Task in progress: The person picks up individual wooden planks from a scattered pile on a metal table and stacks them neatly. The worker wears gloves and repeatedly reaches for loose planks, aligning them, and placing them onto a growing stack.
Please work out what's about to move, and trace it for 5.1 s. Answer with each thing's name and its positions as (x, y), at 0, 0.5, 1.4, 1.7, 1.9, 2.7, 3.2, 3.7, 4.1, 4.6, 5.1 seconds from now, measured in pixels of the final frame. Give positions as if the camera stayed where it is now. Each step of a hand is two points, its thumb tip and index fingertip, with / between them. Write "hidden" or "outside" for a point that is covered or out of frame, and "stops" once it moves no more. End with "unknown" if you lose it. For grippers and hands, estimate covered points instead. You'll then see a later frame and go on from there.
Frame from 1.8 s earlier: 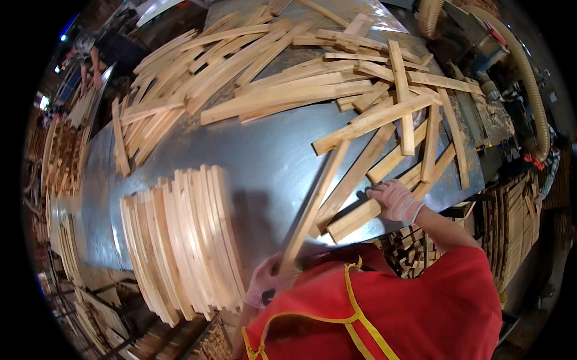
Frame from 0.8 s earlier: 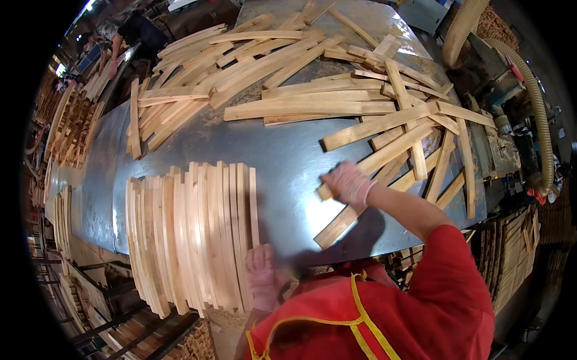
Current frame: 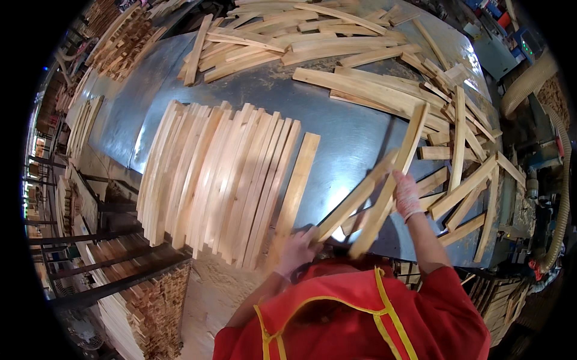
light wooden plank: (358, 196) (334, 194) (294, 174) (290, 180) hidden hidden hidden hidden hidden hidden hidden
light wooden plank: (393, 180) (323, 206) (299, 172) (307, 171) (280, 170) hidden hidden hidden hidden hidden hidden
light wooden plank: (361, 93) (361, 93) (318, 95) (343, 128) (351, 154) (289, 160) (199, 168) (202, 179) stops
light wooden plank: hidden hidden hidden (366, 130) (366, 130) (366, 130) (366, 130) (366, 130) (366, 130) (385, 126) (391, 152)
light wooden plank: hidden hidden (365, 88) (365, 88) (365, 88) (365, 88) (325, 95) (343, 177) (304, 181) (296, 176) (295, 176)
light wooden plank: hidden hidden hidden hidden hidden hidden hidden (372, 157) (372, 157) (372, 157) (375, 116)
left hand: (321, 246)/(316, 228) (287, 253)/(288, 232) (285, 230)/(284, 208) (295, 229)/(304, 210) (277, 224)/(282, 204) (289, 184)/(289, 158) (201, 198)/(185, 184) (281, 228)/(280, 209) (292, 238)/(285, 216) (292, 236)/(291, 214) (335, 184)/(325, 162)
right hand: (393, 169)/(391, 171) (316, 204)/(331, 196) (356, 124)/(362, 113) (372, 177)/(362, 176) (336, 207)/(339, 191) (323, 216)/(311, 199) (366, 120)/(369, 112) (338, 223)/(346, 205) (304, 250)/(306, 224) (367, 140)/(364, 119) (388, 171)/(396, 150)

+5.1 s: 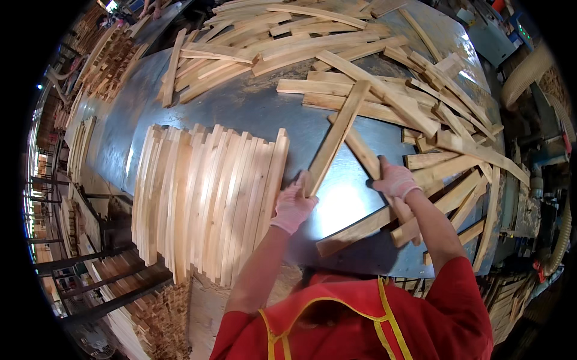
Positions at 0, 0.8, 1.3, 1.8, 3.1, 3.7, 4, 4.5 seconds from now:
light wooden plank: (371, 166) (291, 189) (277, 210) (277, 210) hidden hidden hidden hidden
light wooden plank: (337, 137) (272, 196) (269, 205) (269, 205) hidden hidden hidden hidden
light wooden plank: (380, 89) (380, 89) (367, 92) (309, 196) (289, 206) hidden hidden hidden
light wooden plank: hidden hidden (458, 150) (408, 165) (385, 200) (309, 191) (291, 217) (291, 219)
light wooden plank: hidden (415, 184) (415, 184) (415, 184) (446, 187) (340, 233) (296, 227) (300, 219)
left hand: (313, 200)/(303, 177) (288, 253)/(289, 239) (317, 246)/(310, 226) (305, 242)/(300, 226) (337, 243)/(329, 216) (296, 255)/(290, 234) (296, 277)/(284, 257) (319, 268)/(306, 245)
right hand: (372, 185)/(382, 159) (287, 281)/(280, 264) (376, 150)/(386, 128) (410, 175)/(406, 148) (452, 169)/(465, 169) (342, 235)/(343, 217) (317, 230)/(321, 211) (368, 224)/(362, 197)

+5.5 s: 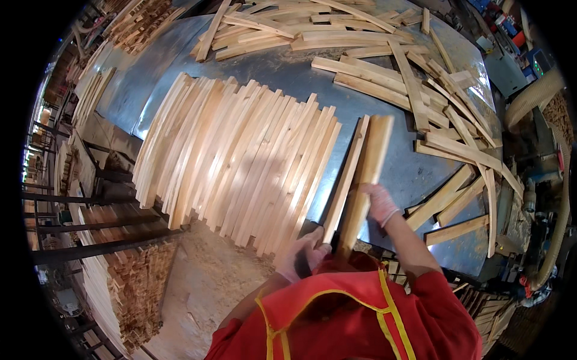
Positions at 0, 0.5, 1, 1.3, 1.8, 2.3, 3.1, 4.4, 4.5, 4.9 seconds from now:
brownish wooden plank: (346, 178) (330, 170) (330, 173) (330, 173) hidden hidden hidden hidden hidden hidden
light wooden plank: (366, 182) (338, 172) (338, 175) (338, 175) hidden hidden hidden hidden hidden hidden
light wooden plank: (409, 85) (409, 85) (415, 99) (385, 168) (341, 191) (366, 177) hidden hidden hidden hidden
bundle of wooden planks: hidden hidden (304, 174) (304, 174) (314, 175) (333, 187) (366, 160) (304, 191) (310, 194) (310, 194)
light wooden plank: hidden hidden hidden hidden hidden hidden hidden (294, 182) (294, 182) (362, 189)
left hand: (326, 245)/(324, 231) (321, 227)/(321, 201) (320, 226)/(323, 202) (309, 231)/(304, 207) (260, 238)/(268, 238) (311, 178)/(284, 171) (318, 164)/(298, 127) (275, 252)/(276, 249) (272, 257)/(273, 249) (289, 264)/(292, 262)
right hand: (363, 184)/(360, 183) (360, 158)/(367, 155) (402, 148)/(402, 134) (376, 185)/(378, 178) (359, 180)/(368, 173) (364, 170)/(368, 162) (410, 161)/(419, 140) (334, 200)/(344, 182) (309, 183)/(326, 167) (346, 204)/(359, 183)

